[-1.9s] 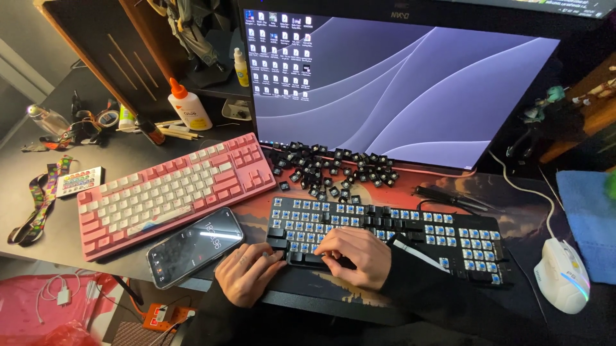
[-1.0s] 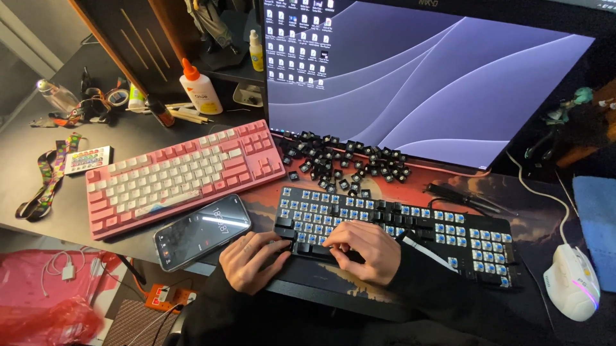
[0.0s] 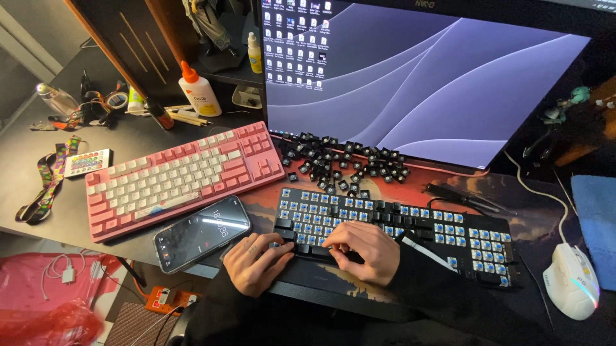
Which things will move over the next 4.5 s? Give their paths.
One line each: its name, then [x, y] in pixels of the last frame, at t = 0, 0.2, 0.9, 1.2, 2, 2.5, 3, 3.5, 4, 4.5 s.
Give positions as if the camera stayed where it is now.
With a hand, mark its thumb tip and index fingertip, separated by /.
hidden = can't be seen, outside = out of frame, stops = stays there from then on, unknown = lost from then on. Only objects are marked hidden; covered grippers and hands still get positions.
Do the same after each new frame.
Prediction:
wide black keycap: hidden hidden hidden hidden hidden hidden [345, 146] [364, 175] [289, 207] [279, 213]
left hand: [294, 250]/[289, 245] [293, 251]/[289, 246] [288, 252]/[288, 245] [279, 251]/[280, 248] [281, 242]/[277, 225] [285, 244]/[276, 227] [286, 245]/[276, 227] [286, 247]/[278, 225] [272, 243]/[270, 218] [276, 242]/[275, 211]
right hand: [332, 249]/[326, 247] [332, 249]/[325, 246] [332, 251]/[328, 248] [345, 222]/[345, 222] [400, 186]/[399, 173] [357, 151]/[344, 139] [348, 154]/[340, 146] [366, 185]/[363, 174] [290, 215]/[290, 207] [283, 216]/[281, 211]

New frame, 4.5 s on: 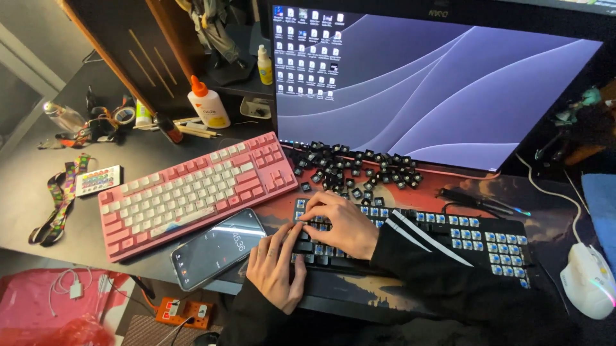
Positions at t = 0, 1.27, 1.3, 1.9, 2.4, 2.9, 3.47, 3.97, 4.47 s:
small black keycap: hidden hidden hidden hidden hidden hidden [300, 147] [313, 200] [312, 249]
left hand: [300, 253]/[298, 223] [295, 252]/[299, 224] [295, 252]/[299, 224] [304, 256]/[305, 225] [298, 263]/[312, 233] [307, 260]/[305, 228] [308, 260]/[305, 229] [307, 254]/[297, 224] [314, 254]/[312, 240]
right hand: [305, 227]/[302, 221] [302, 170]/[302, 168] [303, 162]/[301, 155] [304, 151]/[302, 155] [313, 140]/[303, 140] [300, 150]/[299, 147] [300, 147]/[308, 150] [313, 200]/[316, 204] [314, 248]/[316, 247]

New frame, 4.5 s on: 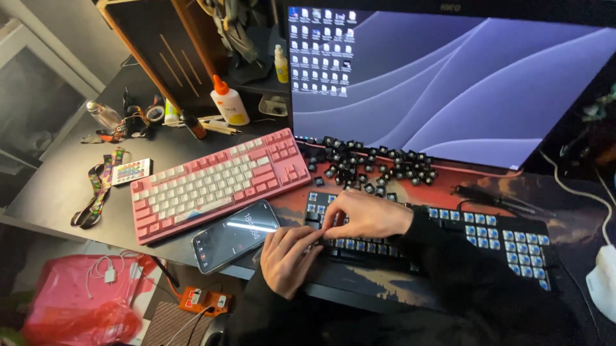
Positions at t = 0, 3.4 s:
small black keycap: [322, 240] [327, 252]

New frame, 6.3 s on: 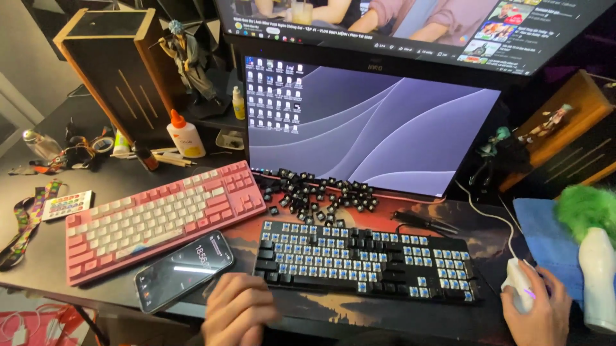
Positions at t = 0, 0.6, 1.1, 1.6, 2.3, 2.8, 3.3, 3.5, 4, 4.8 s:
white wired mouse: [520, 284] [507, 275] [508, 274] [524, 277] [520, 274] stops
left hand: [254, 330]/[275, 322] [346, 327]/[351, 316] outside/[400, 338] [343, 326]/[338, 341] [294, 266]/[291, 240] [296, 269]/[295, 245] stops
right hand: [512, 291]/[520, 263] [501, 280]/[504, 259] [499, 281]/[506, 256] [518, 283]/[527, 260] [511, 280]/[520, 259] stops

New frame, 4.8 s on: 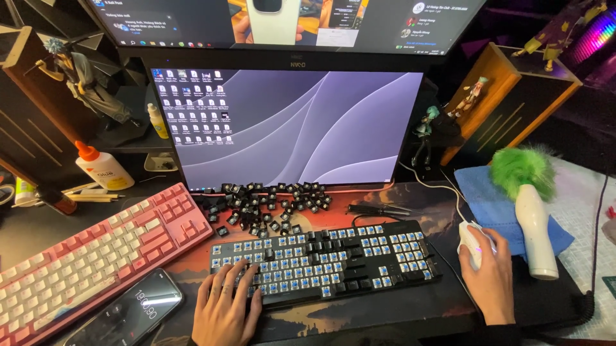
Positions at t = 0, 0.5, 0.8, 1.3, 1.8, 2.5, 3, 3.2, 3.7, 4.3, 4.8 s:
right hand: [464, 250]/[468, 230] [458, 253]/[459, 231] [457, 253]/[456, 231] [463, 251]/[465, 229] [463, 250]/[464, 230] [465, 252]/[474, 228] [464, 253]/[482, 232] [464, 253]/[478, 231] [463, 251]/[479, 230] [462, 249]/[466, 229] [462, 249]/[465, 229]

